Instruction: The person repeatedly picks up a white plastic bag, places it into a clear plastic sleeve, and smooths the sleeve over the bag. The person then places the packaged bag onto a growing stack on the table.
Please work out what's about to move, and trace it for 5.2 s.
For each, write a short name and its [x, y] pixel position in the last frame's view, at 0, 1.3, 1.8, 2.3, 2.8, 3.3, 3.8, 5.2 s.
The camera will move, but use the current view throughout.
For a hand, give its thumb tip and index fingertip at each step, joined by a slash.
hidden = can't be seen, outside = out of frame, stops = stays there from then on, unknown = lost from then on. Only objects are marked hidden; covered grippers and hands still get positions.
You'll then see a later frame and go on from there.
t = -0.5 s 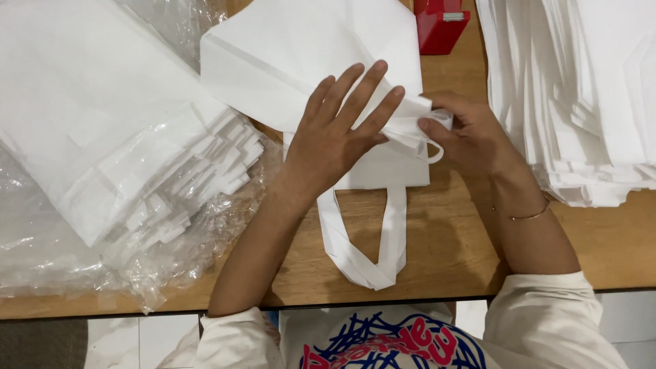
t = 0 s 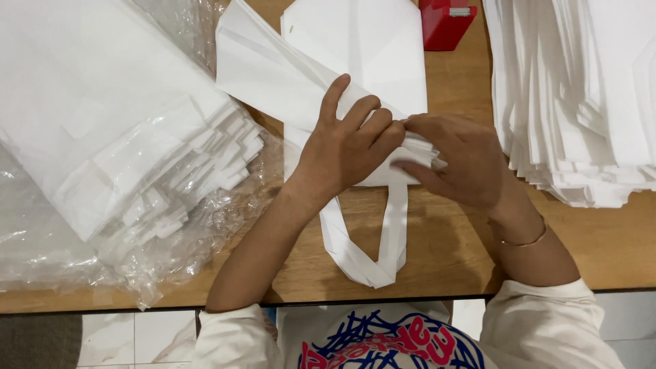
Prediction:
folded white bags with handles: [323, 97] [304, 122] [312, 210] [211, 227] [188, 221] [220, 209] [215, 209] [179, 176]
clear plastic sleeve holding white bags: [108, 118] [108, 118] [103, 130] [97, 146] [88, 168] [88, 168] [101, 160] [93, 174]
left hand: [383, 116]/[385, 128] [223, 195]/[163, 146] unknown
right hand: [398, 170]/[405, 123] [372, 135]/[388, 126] [388, 250]/[355, 188] [289, 234]/[207, 220] [226, 232]/[173, 187] [259, 174]/[241, 141] [253, 169]/[243, 108] [281, 210]/[286, 186]

